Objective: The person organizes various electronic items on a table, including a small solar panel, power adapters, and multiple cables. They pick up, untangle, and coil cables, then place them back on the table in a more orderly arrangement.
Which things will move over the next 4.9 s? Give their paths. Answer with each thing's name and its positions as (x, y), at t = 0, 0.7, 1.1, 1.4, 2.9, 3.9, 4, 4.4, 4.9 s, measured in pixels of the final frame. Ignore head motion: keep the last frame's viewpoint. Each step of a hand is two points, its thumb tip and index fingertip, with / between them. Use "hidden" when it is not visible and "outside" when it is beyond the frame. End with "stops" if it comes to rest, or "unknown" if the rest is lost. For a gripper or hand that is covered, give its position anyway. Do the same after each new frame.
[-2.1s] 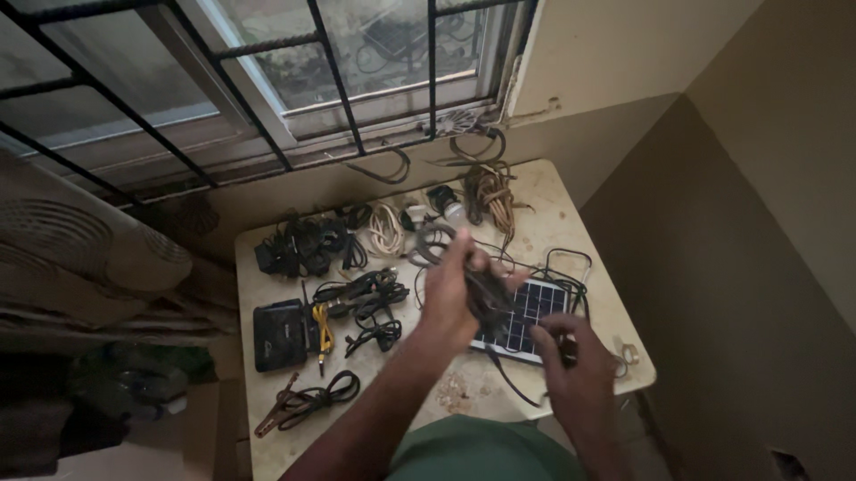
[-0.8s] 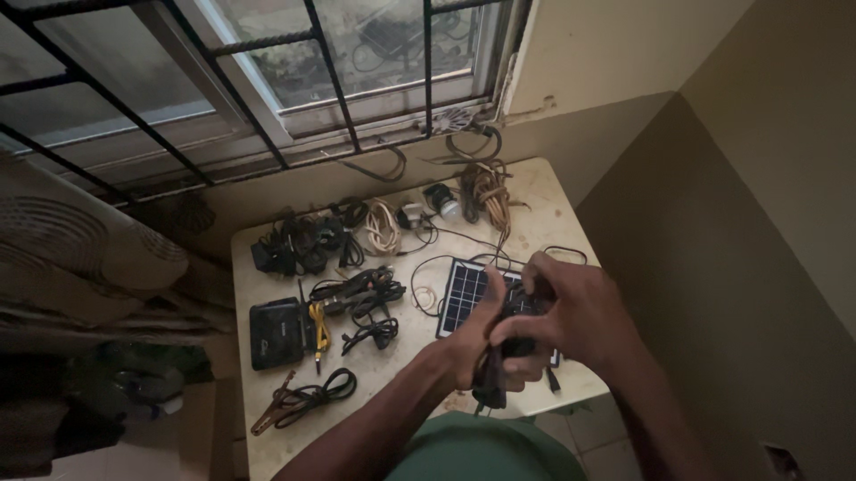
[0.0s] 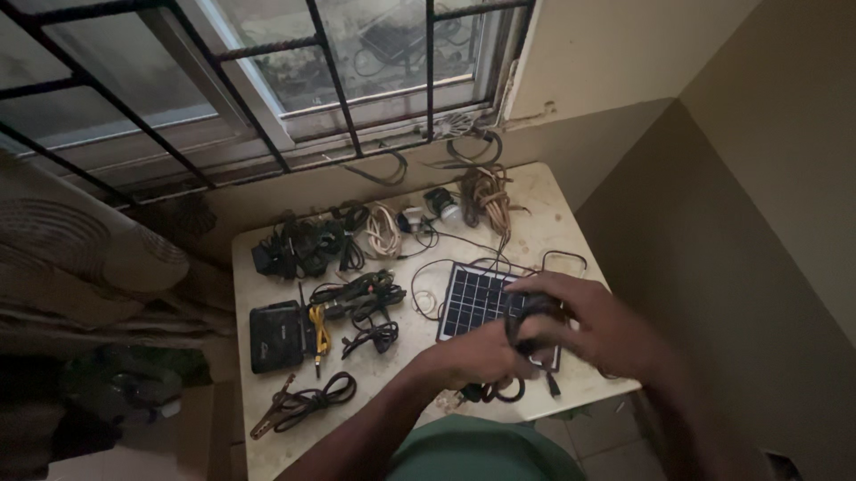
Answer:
thick black power cord: (522, 341) (493, 302) (474, 292) (473, 303) (522, 386) (468, 316) (470, 312) (479, 304) (478, 320)
left hand: (540, 378)/(549, 360) (524, 324)/(523, 304) (515, 292)/(489, 301) (513, 297)/(496, 306) (508, 434)/(518, 403) (484, 330)/(480, 314) (483, 322)/(477, 306) (498, 324)/(482, 292) (508, 337)/(505, 303)
right hand: (528, 322)/(513, 295) (563, 290)/(562, 284) (525, 311)/(527, 304) (525, 321)/(523, 314) (513, 384)/(514, 364) (505, 348)/(499, 331) (504, 344)/(507, 332) (499, 312)/(504, 309) (499, 316)/(504, 325)

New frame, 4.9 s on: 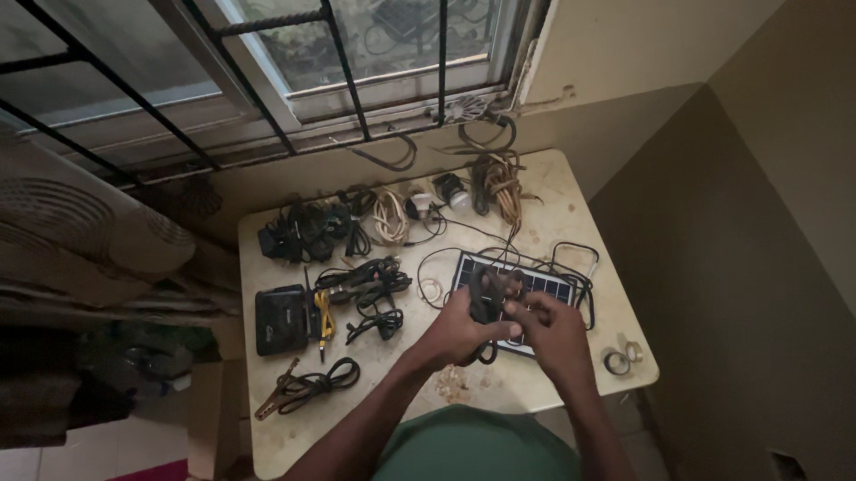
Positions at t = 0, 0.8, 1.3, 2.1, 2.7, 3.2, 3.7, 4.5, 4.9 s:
thick black power cord: (486, 310) (483, 306) (490, 312) (491, 316) (502, 322) (501, 337) (497, 327) (499, 315) (475, 303)
left hand: (517, 330)/(515, 293) (508, 323)/(514, 284) (512, 334)/(510, 296) (514, 345)/(520, 305) (515, 353)/(514, 328) (504, 361)/(495, 344) (505, 333)/(492, 331) (502, 327)/(502, 328) (486, 318)/(491, 304)
right hand: (508, 306)/(512, 315) (544, 293)/(541, 268) (521, 306)/(527, 271) (528, 325)/(518, 307) (522, 322)/(529, 301) (503, 306)/(510, 301) (501, 317)/(493, 307) (563, 289)/(540, 285) (539, 294)/(520, 283)

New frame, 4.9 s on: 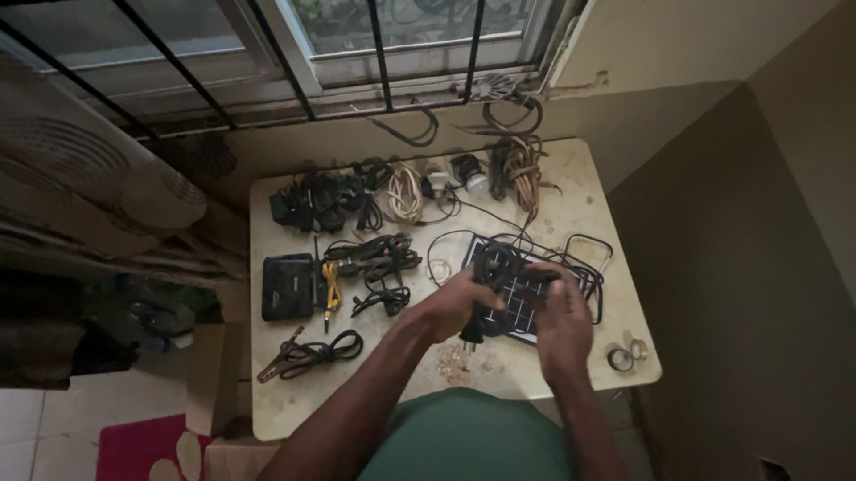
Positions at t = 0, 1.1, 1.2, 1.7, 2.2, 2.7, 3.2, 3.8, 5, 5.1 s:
thick black power cord: (490, 286) (408, 332) (404, 338) (396, 341) (386, 344) (368, 372) (369, 350) (391, 325) (424, 329) (424, 329)
thin black cable: (506, 220) (506, 220) (506, 220) (506, 220) (506, 220) (506, 220) (506, 220) (506, 220) (526, 295) (534, 305)
left hand: (499, 302)/(504, 288) (422, 360)/(420, 322) (415, 364)/(409, 324) (391, 376)/(398, 359) (385, 378)/(385, 364) (363, 399)/(368, 376) (368, 378)/(371, 362) (385, 345)/(394, 332) (535, 351)/(548, 345) (545, 372)/(558, 368)
right hand: (557, 282)/(537, 270) (428, 336)/(432, 329) (429, 333)/(432, 343) (441, 346)/(441, 336) (441, 345)/(440, 327) (418, 375)/(414, 363) (428, 348)/(428, 338) (451, 325)/(447, 306) (534, 254)/(523, 257) (543, 253)/(539, 242)

